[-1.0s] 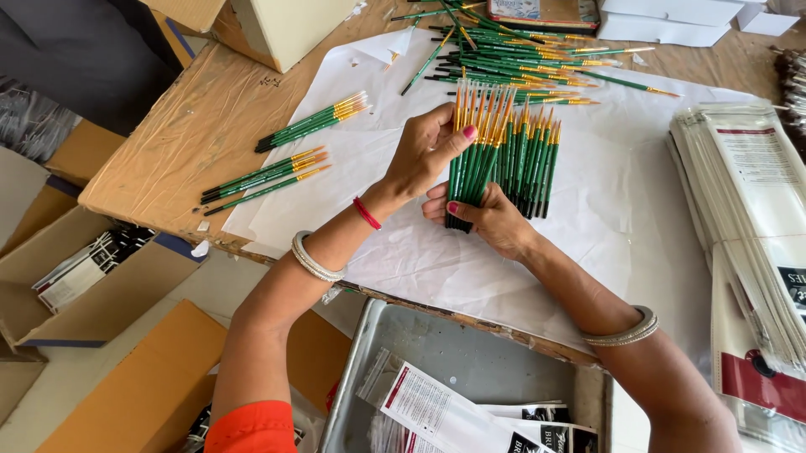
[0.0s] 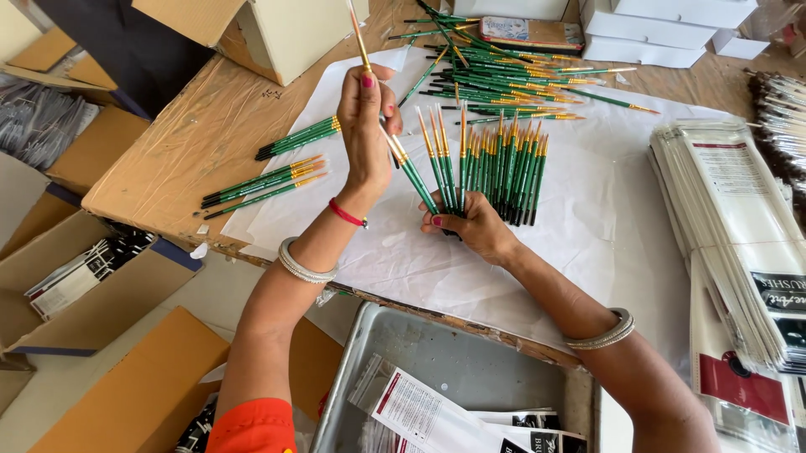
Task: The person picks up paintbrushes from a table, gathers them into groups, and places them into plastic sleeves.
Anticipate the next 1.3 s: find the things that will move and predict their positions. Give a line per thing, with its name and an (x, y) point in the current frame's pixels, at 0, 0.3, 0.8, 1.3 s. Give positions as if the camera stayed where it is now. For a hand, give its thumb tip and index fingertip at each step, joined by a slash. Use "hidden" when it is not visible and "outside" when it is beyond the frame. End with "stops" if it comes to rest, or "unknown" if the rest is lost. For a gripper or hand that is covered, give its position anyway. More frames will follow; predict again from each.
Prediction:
bunch of green paintbrushes: (442, 174) (457, 166) (454, 172) (452, 175)
left hand: (365, 74)/(385, 82) (374, 73)/(395, 88) (469, 161)/(477, 156) (466, 153)/(467, 143)

